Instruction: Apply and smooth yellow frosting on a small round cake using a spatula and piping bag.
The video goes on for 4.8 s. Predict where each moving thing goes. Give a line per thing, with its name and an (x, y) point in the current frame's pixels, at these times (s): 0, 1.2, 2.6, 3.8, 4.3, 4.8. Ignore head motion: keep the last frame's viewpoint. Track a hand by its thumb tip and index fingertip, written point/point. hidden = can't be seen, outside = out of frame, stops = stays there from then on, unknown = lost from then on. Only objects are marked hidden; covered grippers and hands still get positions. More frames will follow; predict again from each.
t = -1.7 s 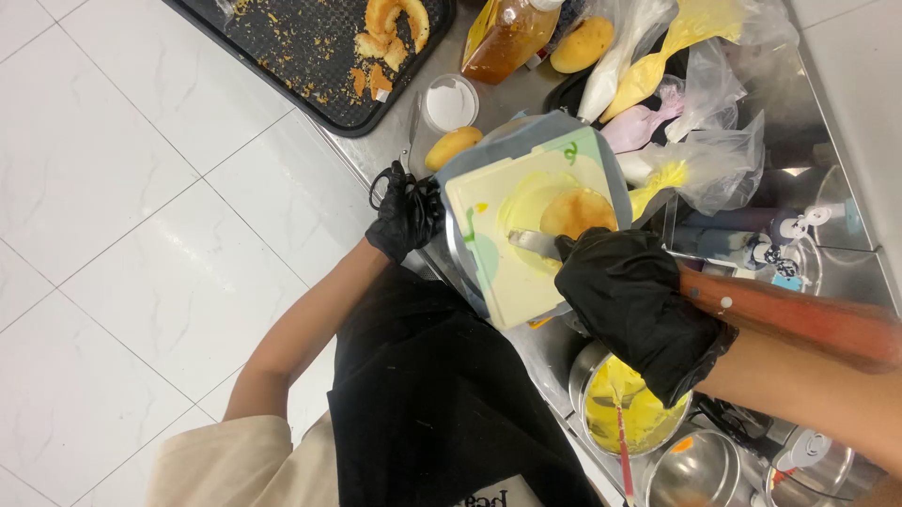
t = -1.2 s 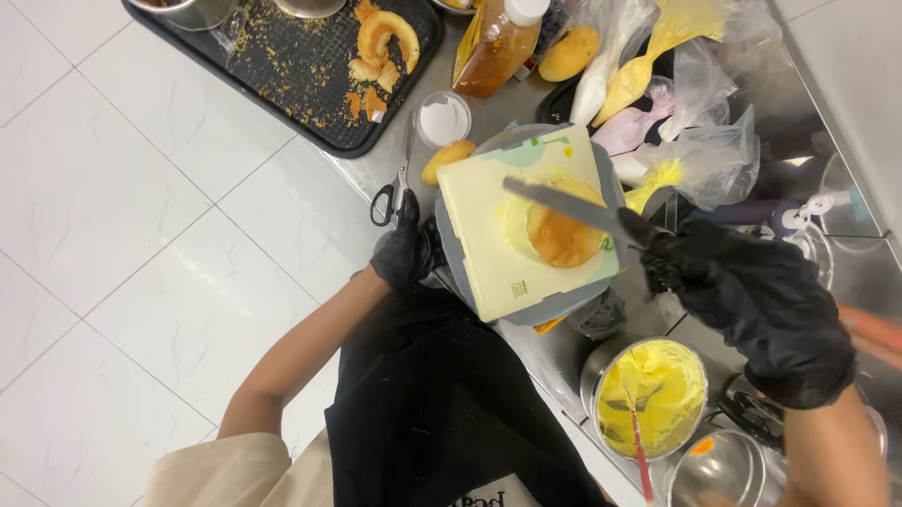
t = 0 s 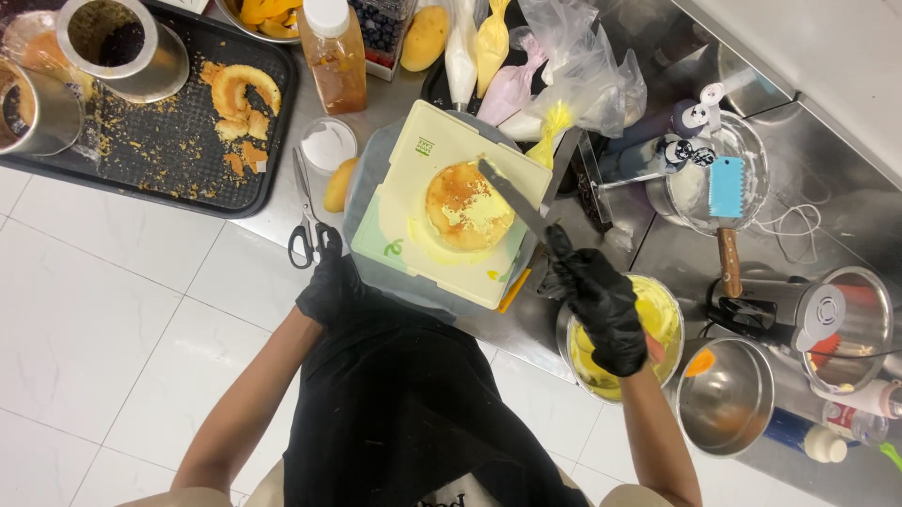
long icing spatula with wooden handle: (557, 246) (534, 231) (544, 319) (561, 265) (579, 283) (547, 302)
square cream cake board: (451, 206) (442, 222) (441, 215) (454, 212) (455, 219) (453, 221)
left hand: (342, 233)/(382, 237) (323, 233)/(360, 248) (297, 225)/(350, 227) (321, 233)/(366, 241) (300, 231)/(337, 245) (289, 218)/(341, 222)
right hand: (565, 271)/(557, 240) (551, 263)/(540, 245) (566, 325)/(550, 331) (575, 303)/(564, 255) (593, 302)/(581, 273) (560, 319)/(548, 293)

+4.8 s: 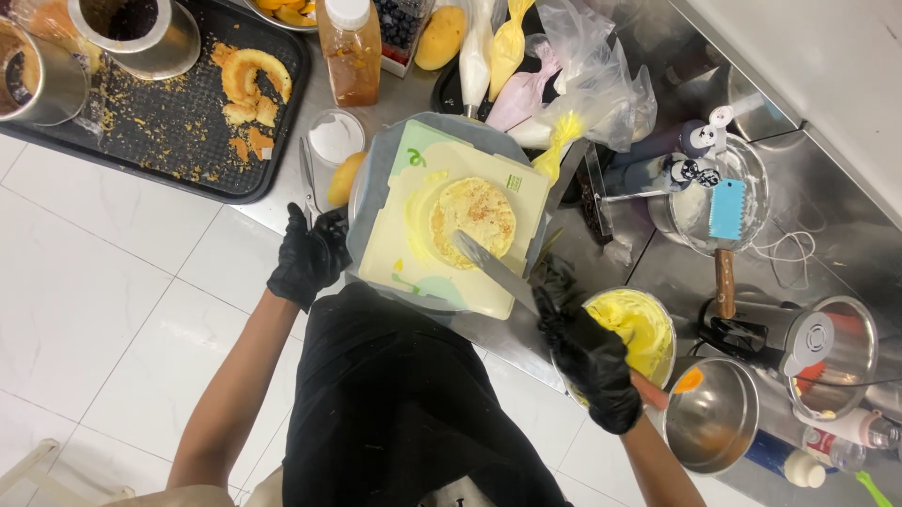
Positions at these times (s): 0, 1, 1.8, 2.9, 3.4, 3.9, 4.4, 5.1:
long icing spatula with wooden handle: (543, 307) (507, 277) (543, 225) (568, 279) (534, 306) (524, 308) (524, 316) (523, 321)
small round cake: (472, 223) (459, 220) (460, 205) (475, 218) (462, 206) (453, 204) (452, 214) (461, 201)
square cream cake board: (454, 220) (441, 223) (439, 206) (456, 216) (443, 207) (432, 209) (437, 217) (444, 202)
left hand: (289, 205)/(341, 213) (293, 207)/(346, 213) (315, 216)/(362, 234) (292, 196)/(354, 202) (292, 199)/(357, 207) (316, 217)/(373, 214) (345, 235)/(379, 235) (329, 212)/(373, 218)
right hand: (554, 325)/(544, 299) (514, 296)/(508, 271) (542, 251)/(538, 212) (559, 305)/(570, 271) (530, 322)/(535, 308) (520, 332)/(528, 316) (518, 337)/(525, 312) (517, 348)/(521, 335)

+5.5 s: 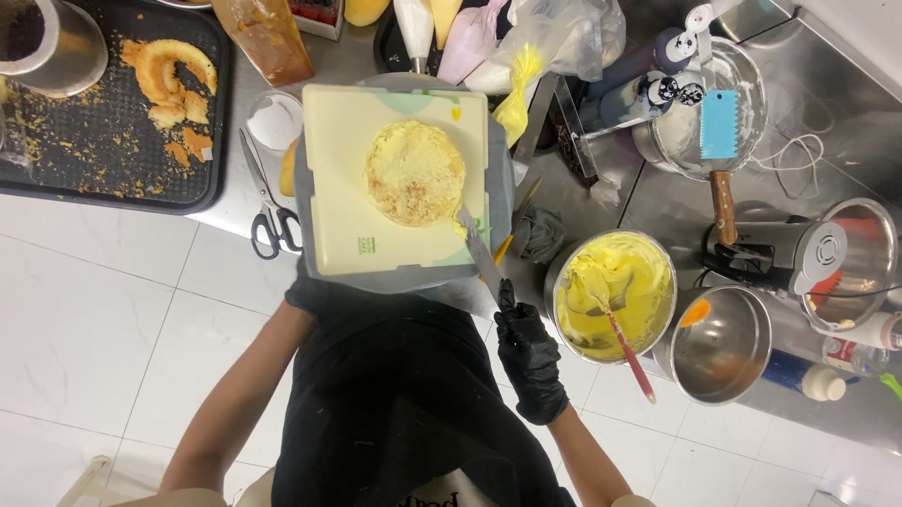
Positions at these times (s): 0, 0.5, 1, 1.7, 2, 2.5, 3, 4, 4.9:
long icing spatula with wooden handle: (503, 293) (497, 299) (518, 301) (549, 243) (511, 268) (475, 283) (517, 272) (498, 253) (512, 234)
small round cake: (416, 173) (411, 180) (423, 177) (439, 177) (444, 181) (449, 182) (441, 186) (435, 189) (435, 171)
square cream cake board: (397, 179) (394, 186) (403, 187) (418, 183) (424, 178) (435, 187) (425, 188) (416, 195) (408, 178)
cake turntable with grey mat: (404, 183) (402, 183) (409, 189) (412, 188) (413, 184) (423, 183) (420, 185) (419, 192) (409, 188)
left hand: (355, 245)/(356, 217) (334, 220)/(359, 203) (275, 217)/(318, 207) (291, 217)/(348, 216) (245, 198)/(314, 191) (282, 204)/(327, 210) (265, 198)/(329, 200) (273, 218)/(320, 215) (255, 210)/(322, 198)
right hand: (501, 318)/(502, 288) (519, 320)/(511, 333) (542, 317)/(528, 318) (555, 270)/(548, 235) (514, 286)/(505, 258) (486, 287)/(471, 298) (526, 310)/(518, 296) (514, 271)/(507, 242) (537, 271)/(523, 235)

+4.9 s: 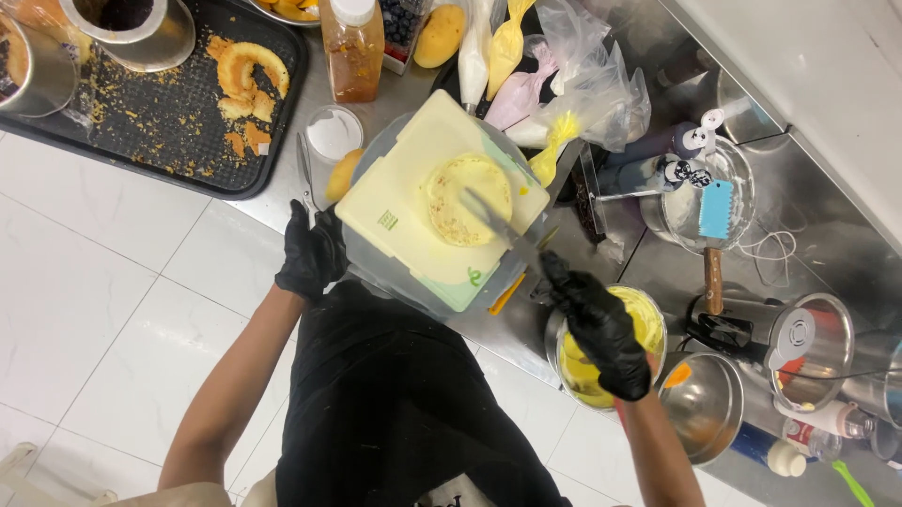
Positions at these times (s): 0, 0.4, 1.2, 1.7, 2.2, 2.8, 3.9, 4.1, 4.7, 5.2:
long icing spatula with wooden handle: (543, 268) (572, 216) (508, 226) (514, 224) (525, 234) (507, 234) (552, 309) (567, 272) (533, 285) (551, 329)
small round cake: (468, 200) (482, 208) (459, 215) (470, 207) (475, 216) (465, 212) (483, 211) (480, 212) (486, 225) (505, 244)
square cream cake board: (443, 201) (461, 205) (446, 223) (451, 214) (457, 221) (447, 220) (462, 208) (461, 214) (468, 228) (481, 243)
cake turntable with grey mat: (441, 211) (453, 214) (450, 219) (450, 221) (448, 222) (450, 217) (451, 213) (449, 212) (456, 222) (468, 242)
left hand: (296, 202)/(358, 204) (320, 207)/(373, 211) (332, 222)/(369, 214) (342, 223)/(382, 226) (329, 214)/(381, 214) (339, 219)/(384, 219) (293, 180)/(358, 187) (317, 197)/(366, 213) (315, 214)/(367, 229) (395, 255)/(411, 246)
right hand: (559, 305)/(555, 270) (530, 231)/(503, 199) (477, 245)/(490, 238) (491, 231)/(503, 222) (502, 247)/(512, 236) (491, 238)/(500, 228) (561, 337)/(563, 323) (558, 308)/(563, 269) (532, 314)/(532, 290) (564, 335)/(539, 326)

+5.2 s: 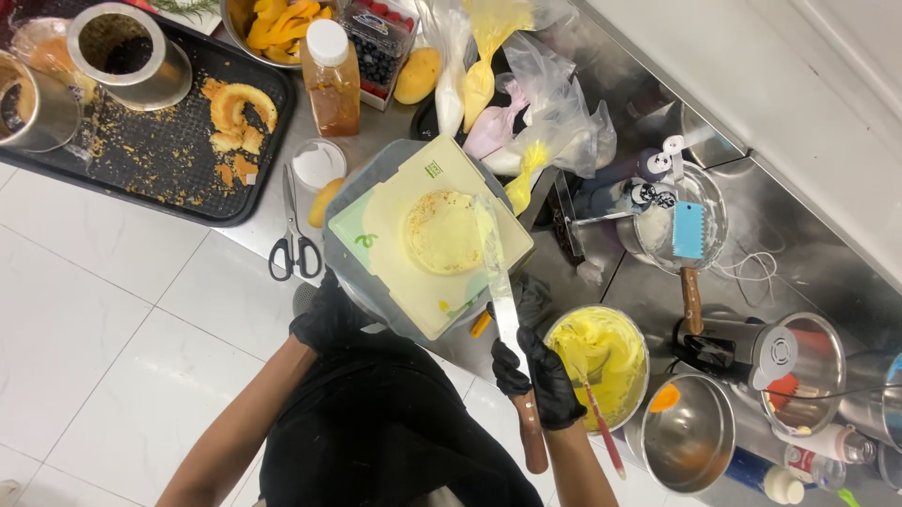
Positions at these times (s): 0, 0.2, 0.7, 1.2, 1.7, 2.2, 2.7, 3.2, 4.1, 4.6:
long icing spatula with wooden handle: (507, 324) (481, 309) (401, 337) (230, 156) (191, 112) (177, 95) stops
small round cake: (447, 232) (444, 228) (430, 208) (416, 200) stops
square cream cake board: (431, 237) (427, 231) (416, 215) (406, 211) stops
cake turntable with grey mat: (420, 237) (418, 231) (405, 214) (400, 205) stops
piping bag of pale yellow frosting: (530, 169) (530, 169) (530, 169) (530, 169) (530, 169) (530, 169) (539, 157) (632, 393) (496, 447) (470, 404)
left hand: (362, 260)/(381, 253) (362, 245)/(384, 241) (325, 225)/(360, 265) (211, 259)/(233, 248) (171, 204)/(185, 209) (222, 233)/(220, 250) (268, 251)/(299, 253) (345, 290)/(359, 276) (355, 337)/(388, 318) (465, 406)/(472, 391)
right hand: (526, 333)/(501, 325) (482, 328)/(477, 314) (382, 350)/(408, 320) (231, 148)/(226, 143) (246, 262)/(240, 248) (546, 252)/(540, 250) (529, 151)/(548, 145) (657, 397)/(659, 365) (515, 404)/(513, 396) (458, 387)/(451, 373)

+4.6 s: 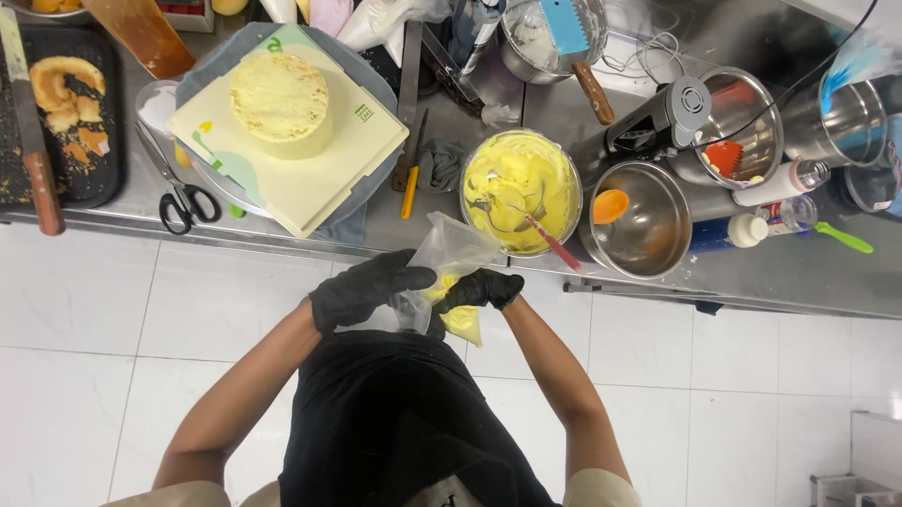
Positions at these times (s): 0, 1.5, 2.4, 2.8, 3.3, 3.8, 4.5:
piping bag of pale yellow frosting: (451, 293) (478, 334) (415, 268) (450, 259) (449, 261) (455, 235) (458, 249)
red-handled rubber spatula: (538, 230) (538, 230) (545, 206) (567, 209) (521, 249) (518, 277) (534, 285)
left hand: (427, 274)/(437, 268) (388, 336)/(421, 312) (384, 254)/(412, 248) (424, 236)/(446, 236) (437, 239)/(455, 236) (443, 261)/(452, 238) (436, 258)/(447, 235)
right hand: (447, 299)/(438, 293) (511, 261)/(455, 270) (562, 229)/(571, 226) (581, 230)/(584, 229) (538, 270)/(521, 275) (549, 341)/(546, 332) (574, 339)/(556, 290)

